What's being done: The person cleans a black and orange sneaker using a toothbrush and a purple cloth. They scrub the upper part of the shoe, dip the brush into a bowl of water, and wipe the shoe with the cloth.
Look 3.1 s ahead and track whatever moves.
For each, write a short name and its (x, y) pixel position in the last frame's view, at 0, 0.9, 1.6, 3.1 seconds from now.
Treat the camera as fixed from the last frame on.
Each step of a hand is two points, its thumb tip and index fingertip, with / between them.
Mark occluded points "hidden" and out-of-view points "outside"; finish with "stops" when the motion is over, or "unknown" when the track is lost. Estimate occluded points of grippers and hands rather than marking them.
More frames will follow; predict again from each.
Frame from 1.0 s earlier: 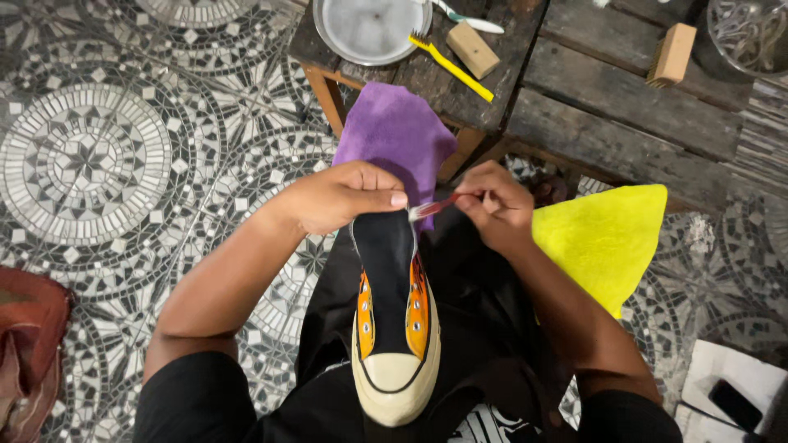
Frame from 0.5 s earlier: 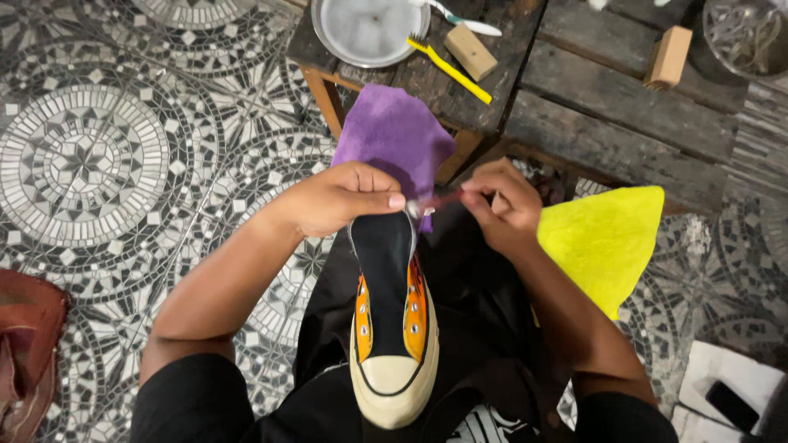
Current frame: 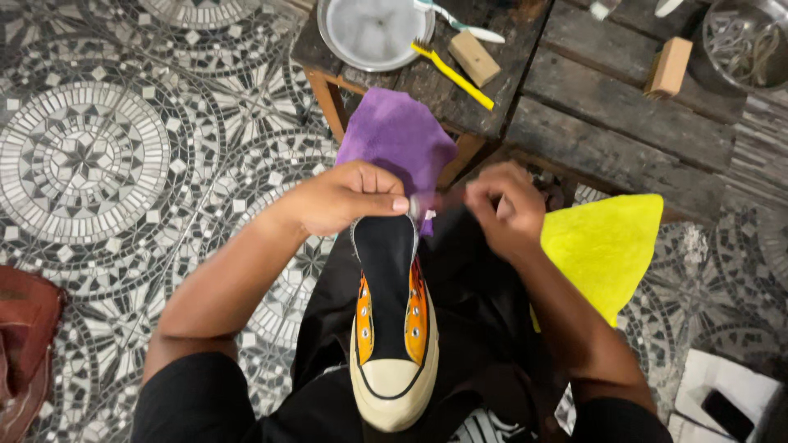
red toothbrush: (448, 198) (435, 229) (415, 283) (434, 201)
left hand: (403, 205)/(402, 213) (418, 207)/(398, 221) (414, 202)/(396, 221) (401, 157)/(403, 209)
right hand: (467, 190)/(470, 193) (459, 225)/(460, 220) (432, 263)/(433, 266) (461, 191)/(477, 203)

